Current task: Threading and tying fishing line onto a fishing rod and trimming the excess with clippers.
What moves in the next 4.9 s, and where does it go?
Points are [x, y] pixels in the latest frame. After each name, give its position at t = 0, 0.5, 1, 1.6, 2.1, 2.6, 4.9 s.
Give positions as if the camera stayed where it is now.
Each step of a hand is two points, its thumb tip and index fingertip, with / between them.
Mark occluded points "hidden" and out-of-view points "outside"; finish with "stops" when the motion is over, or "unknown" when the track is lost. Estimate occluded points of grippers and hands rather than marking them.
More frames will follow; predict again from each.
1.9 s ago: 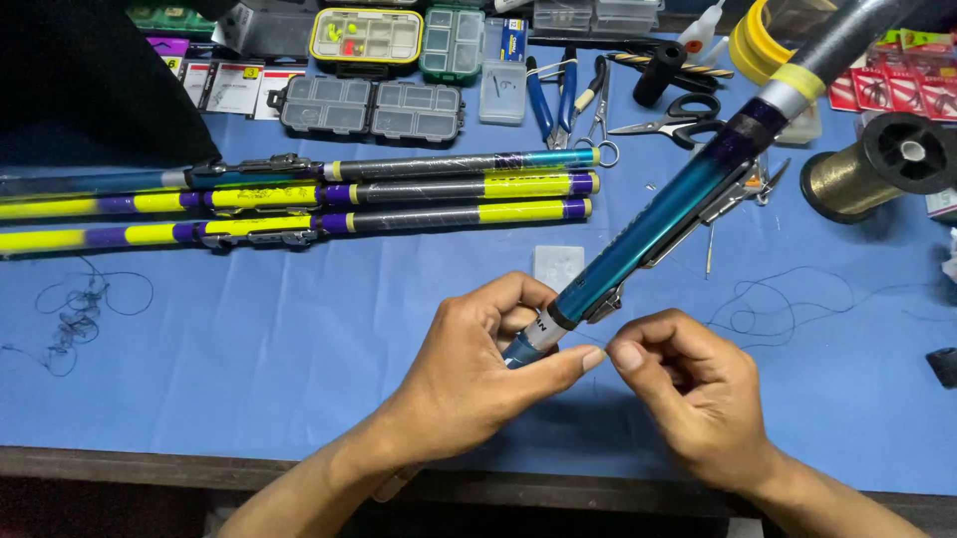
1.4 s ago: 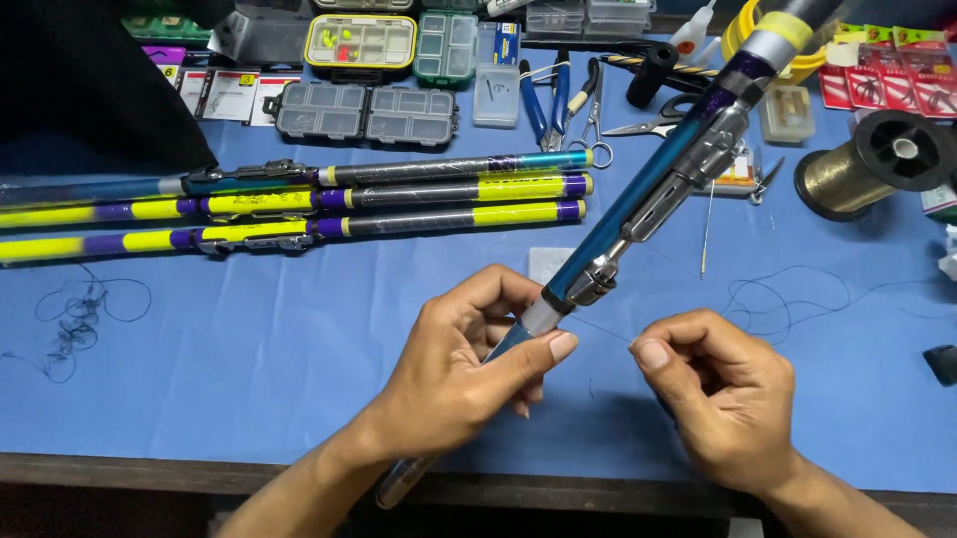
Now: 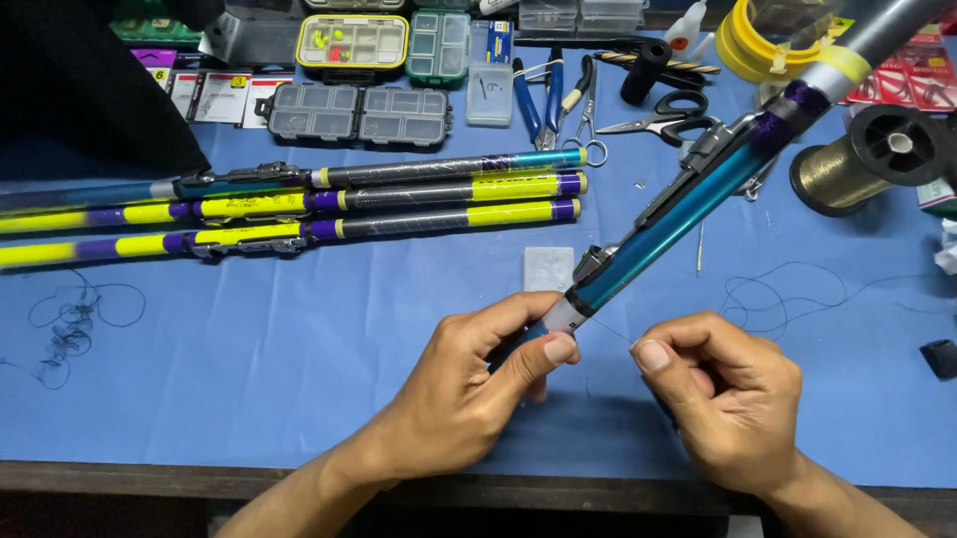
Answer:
teal telescopic fishing rod: [703, 190] [696, 186] [702, 170] [556, 148] [539, 145] [547, 147] [663, 176]
thin black thread: [755, 306] [747, 308] [759, 315] [753, 328] [755, 337] stops
left hand: [568, 342]/[581, 338] [572, 340]/[554, 281] [558, 320]/[570, 287] [495, 290]/[488, 250] [480, 290]/[467, 251] [477, 300]/[458, 261] [536, 347]/[535, 307]
right hand: [649, 346]/[643, 365] [651, 337]/[645, 356] [649, 339]/[644, 352] [811, 330]/[792, 361] [846, 325]/[831, 306] [646, 242]/[641, 222] [841, 311]/[842, 312]

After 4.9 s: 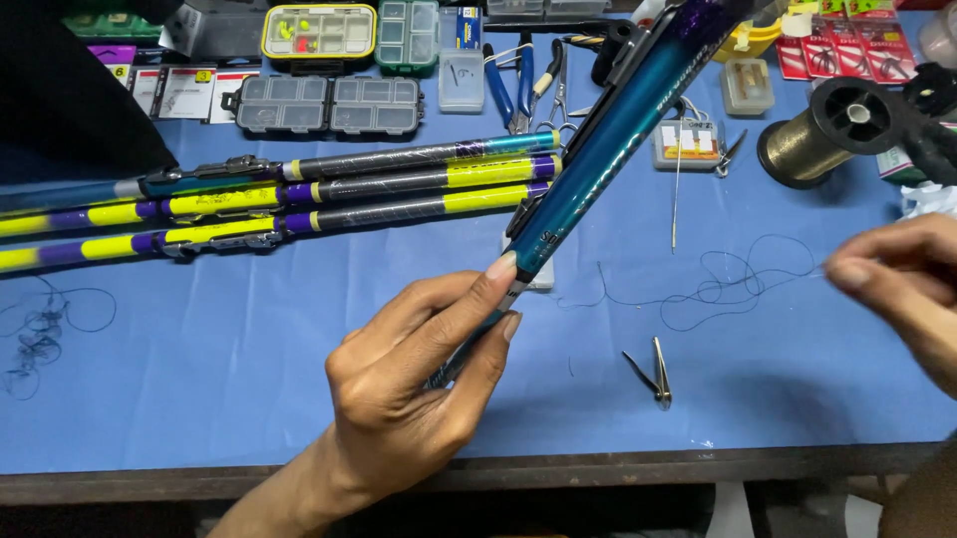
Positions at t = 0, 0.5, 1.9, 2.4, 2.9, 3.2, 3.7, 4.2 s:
teal telescopic fishing rod: [621, 134] [617, 133] [608, 140] [593, 154] [575, 166] [574, 166] [593, 150] [618, 139]
left hand: [508, 315]/[503, 271] [505, 316]/[500, 269] [502, 311]/[496, 267] [502, 307]/[493, 263] [506, 302]/[501, 261] [503, 299]/[500, 258] [508, 289]/[512, 247] [509, 279]/[523, 244]
right hand: [806, 273]/[807, 275] [737, 157]/[735, 138] [802, 184]/[807, 210] [759, 299]/[749, 278] [630, 341]/[627, 326] [639, 329]/[631, 330] [726, 218]/[711, 196] [690, 237]/[705, 132]

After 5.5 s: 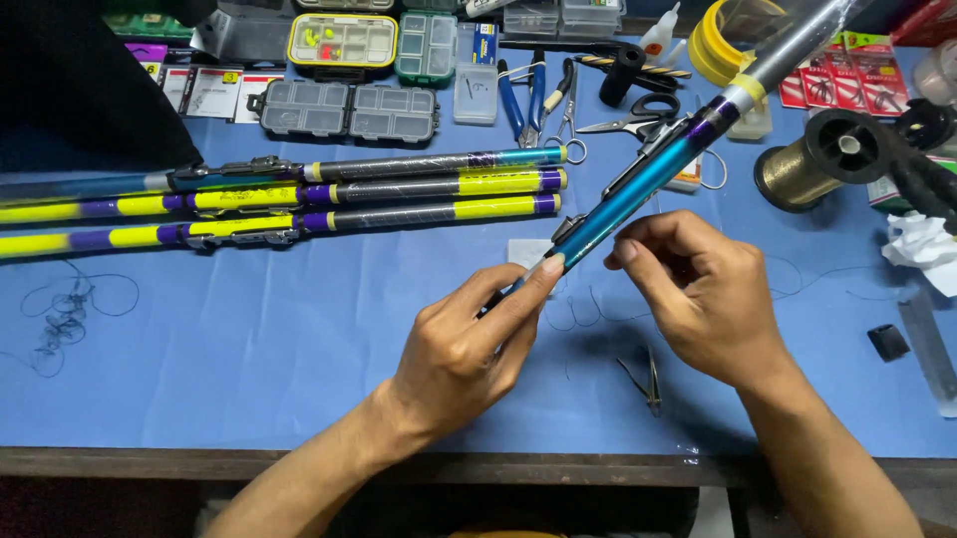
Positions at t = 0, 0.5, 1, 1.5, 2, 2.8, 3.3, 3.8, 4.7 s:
teal telescopic fishing rod: [665, 164] [690, 156] [684, 149] [672, 159] [665, 160] [672, 170] [675, 180] [677, 178] [675, 154]
left hand: [533, 293]/[554, 261] [572, 287]/[590, 240] [582, 292]/[587, 229] [595, 336]/[575, 241] [552, 278]/[572, 241] [549, 287]/[572, 256] [545, 299]/[569, 270] [547, 299]/[571, 266] [547, 284]/[569, 252]
right hand: [622, 248]/[622, 255] [599, 237]/[579, 235] [589, 265]/[582, 266] [584, 289]/[574, 286] [576, 281]/[566, 280] [603, 250]/[604, 250] [585, 228]/[580, 231] [577, 228]/[578, 232] [589, 265]/[592, 273]

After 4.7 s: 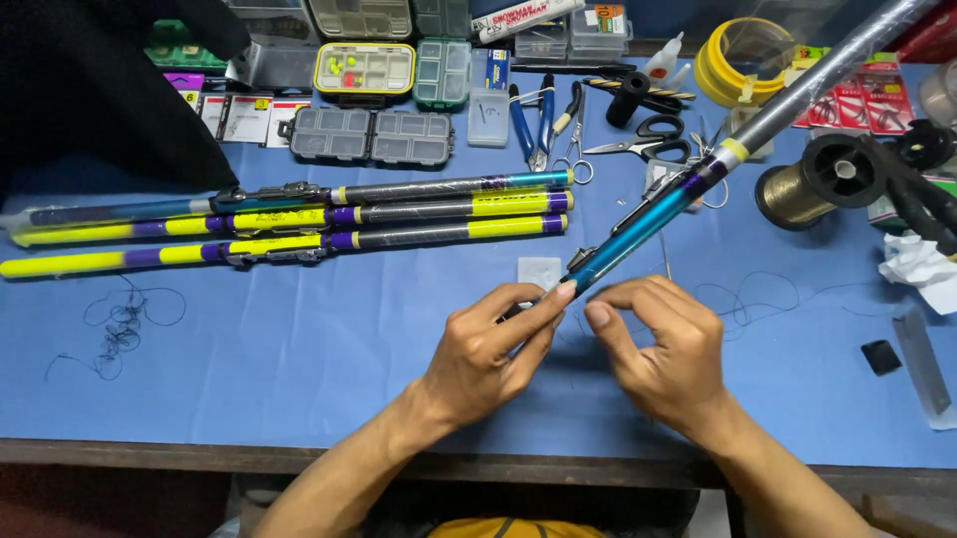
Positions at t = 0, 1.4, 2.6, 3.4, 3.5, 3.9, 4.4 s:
teal telescopic fishing rod: [665, 206] [679, 211] [677, 206] [690, 215] [691, 215] [691, 218] [680, 208]
thin black thread: [740, 303] [740, 303] [740, 303] [720, 306] [718, 306] [723, 305] [738, 316]
right hand: [589, 300]/[592, 306] [590, 357]/[593, 335] [591, 330]/[601, 244] [577, 376]/[574, 298] [577, 374]/[564, 313] [653, 327]/[622, 283] [613, 310]/[657, 218]

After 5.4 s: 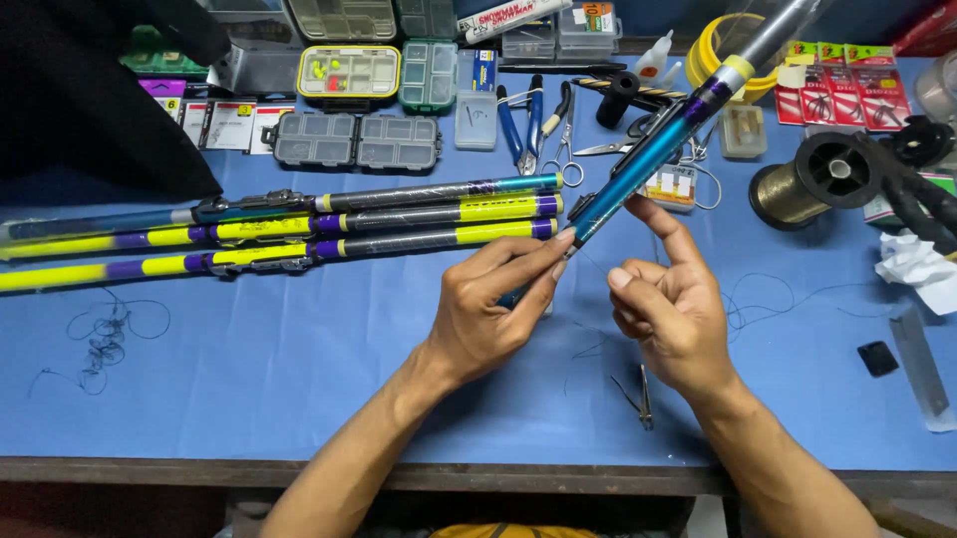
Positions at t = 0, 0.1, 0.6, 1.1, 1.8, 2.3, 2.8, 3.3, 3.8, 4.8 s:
teal telescopic fishing rod: [664, 149] [661, 154] [663, 166] [653, 164] [653, 173] [646, 171] [657, 182] [655, 185] [651, 181] [649, 176]
thin black thread: [742, 309] [739, 308] [732, 306] [728, 304] stops
left hand: [559, 262]/[572, 233] [557, 266]/[567, 231] [565, 293]/[539, 254] [548, 293]/[537, 274] [541, 294]/[553, 292] [544, 289]/[555, 281] [553, 310]/[532, 278] [553, 307]/[537, 282] [538, 298]/[551, 296] [543, 300]/[542, 285]
right hand: [615, 279]/[632, 199] [615, 282]/[631, 202] [610, 293]/[624, 215] [611, 300]/[623, 223] [613, 302]/[622, 229] [615, 310]/[623, 235] [613, 307]/[619, 234] [610, 308]/[615, 236] [610, 309]/[614, 239] [604, 305]/[590, 263]

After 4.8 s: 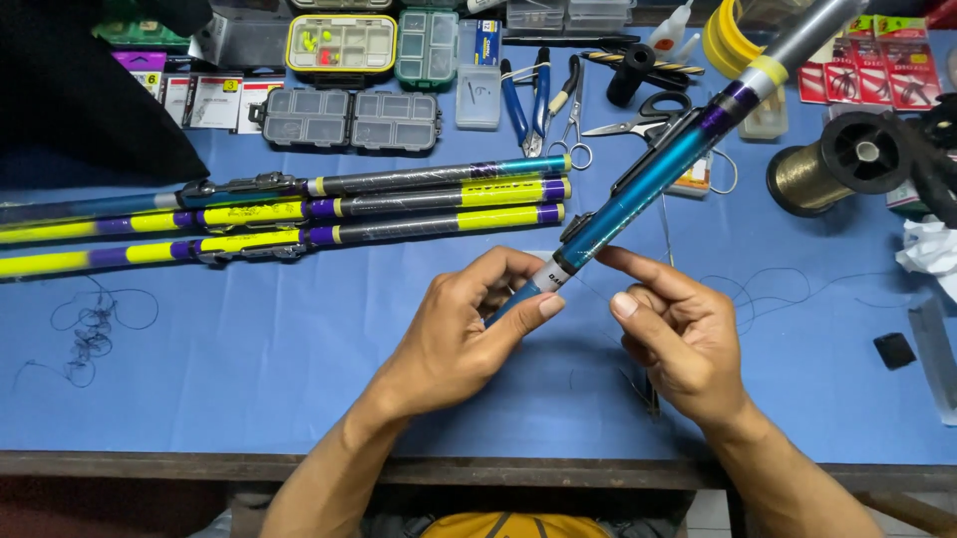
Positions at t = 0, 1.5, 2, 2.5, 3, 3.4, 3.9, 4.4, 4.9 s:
teal telescopic fishing rod: [676, 161] [680, 167] [678, 179] [671, 189] [674, 187] [670, 172] [672, 176] [683, 185] [679, 178]
left hand: [555, 297]/[554, 280] [555, 299]/[561, 293] [562, 309]/[565, 301] [559, 298]/[549, 335] [559, 306]/[556, 299] [563, 313]/[560, 299] [555, 301]/[569, 318] [568, 323]/[567, 309] [570, 311]/[564, 285]
right hand: [619, 300]/[605, 254] [615, 313]/[593, 293] [614, 314]/[595, 282] [609, 318]/[588, 285] [610, 316]/[591, 280] [615, 313]/[597, 274] [617, 316]/[599, 276] stops

